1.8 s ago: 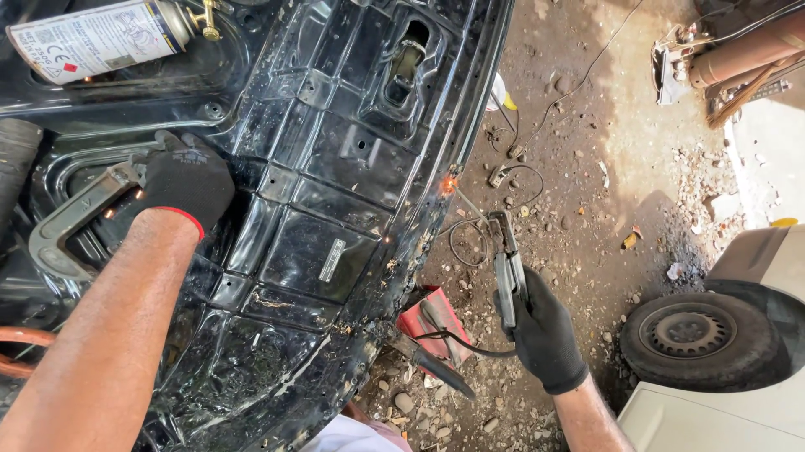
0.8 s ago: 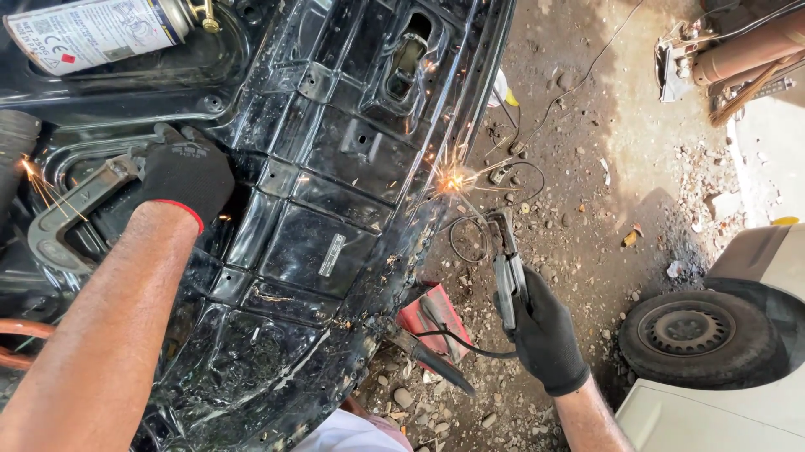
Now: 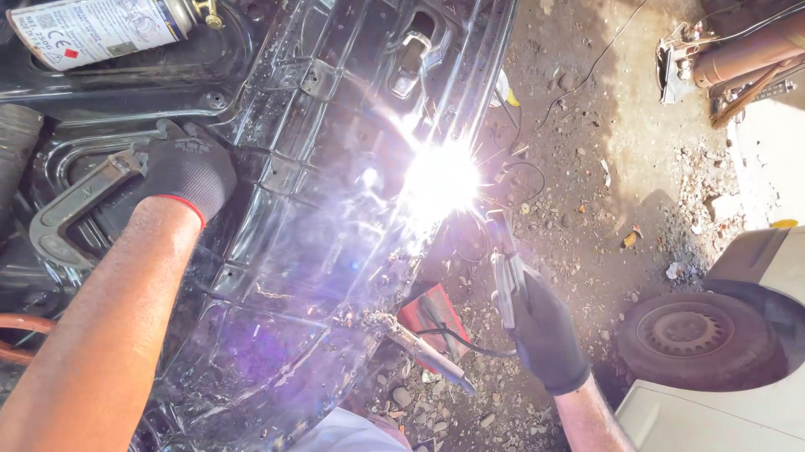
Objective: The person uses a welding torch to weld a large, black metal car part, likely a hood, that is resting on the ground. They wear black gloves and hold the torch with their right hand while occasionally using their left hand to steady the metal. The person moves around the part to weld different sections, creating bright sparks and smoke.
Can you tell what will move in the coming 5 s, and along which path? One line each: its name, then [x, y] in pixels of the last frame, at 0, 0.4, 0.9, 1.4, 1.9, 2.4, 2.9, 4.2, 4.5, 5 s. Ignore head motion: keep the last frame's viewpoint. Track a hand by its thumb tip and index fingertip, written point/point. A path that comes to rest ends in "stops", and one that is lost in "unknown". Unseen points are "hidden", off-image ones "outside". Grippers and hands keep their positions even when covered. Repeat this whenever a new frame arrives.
welding torch (electrode holder): [507, 270] [506, 266] [529, 245] [519, 240] [523, 246] [569, 350] [532, 364] hidden [433, 450] outside
left hand: [208, 152]/[183, 120] [208, 148]/[182, 116] [184, 163]/[157, 127] [195, 150]/[169, 116] [205, 145]/[184, 105] [210, 150]/[189, 125] outside/[324, 448] outside outside [202, 434]/[197, 430]
right hand: [510, 292]/[500, 278] [508, 293]/[502, 270] [529, 277]/[528, 247] [522, 269]/[529, 241] [523, 276]/[528, 249] [562, 370]/[557, 349] [528, 363]/[518, 358] unknown

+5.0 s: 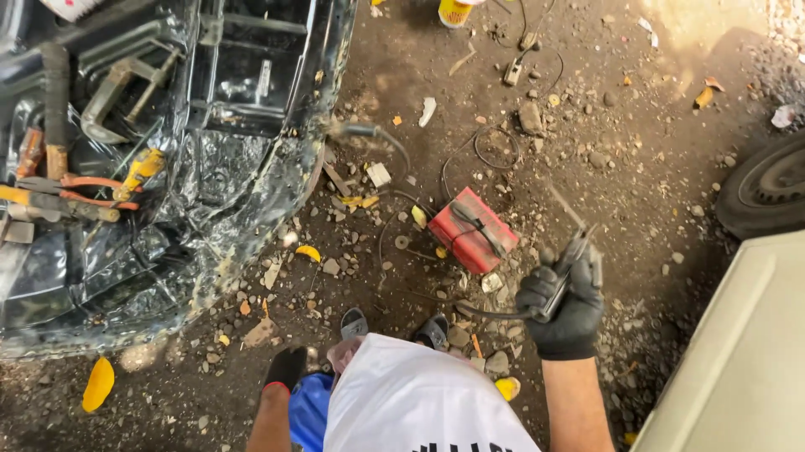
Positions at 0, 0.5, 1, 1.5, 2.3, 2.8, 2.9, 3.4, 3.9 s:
welding torch (electrode holder): [562, 271] [652, 168] [634, 26] outside outside outside outside [434, 30] [454, 43]
left hand: [307, 347]/[305, 348] [382, 346]/[382, 337] [387, 271]/[387, 267] [439, 233]/[438, 228] [490, 103]/[485, 103] [461, 174]/[459, 179] [465, 184]/[472, 190] [435, 81]/[436, 85] [465, 33]/[455, 31]
right hand: [587, 262]/[549, 257] [684, 156]/[634, 156] [659, 17]/[614, 30] outside outside outside outside [416, 37]/[423, 39] [469, 26]/[447, 41]

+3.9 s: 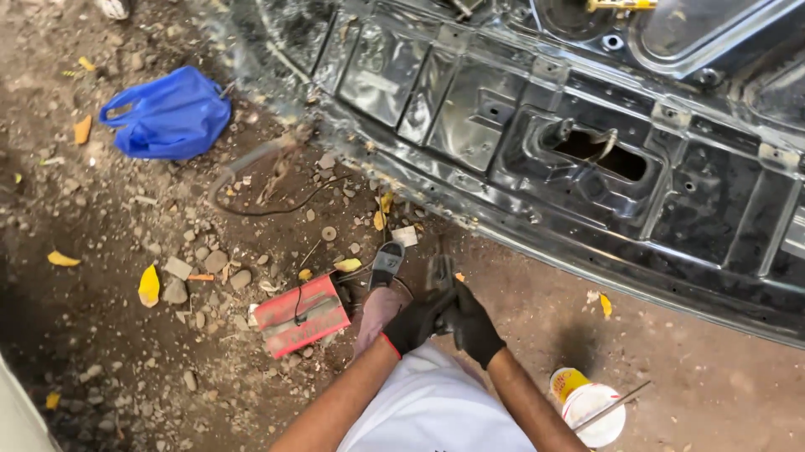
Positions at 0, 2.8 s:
welding torch (electrode holder): [440, 282] [211, 7]
left hand: [446, 302]/[459, 297] [225, 7]/[223, 18]
right hand: [445, 305]/[446, 275] outside/[51, 41]

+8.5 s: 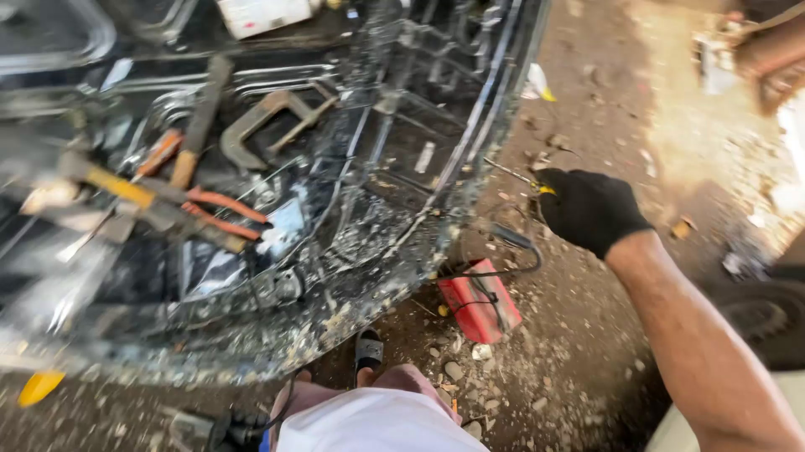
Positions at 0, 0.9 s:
yellow-handled screwdriver: [538, 187] [284, 187]
right hand: [542, 197]/[535, 175] [320, 405]/[305, 357]

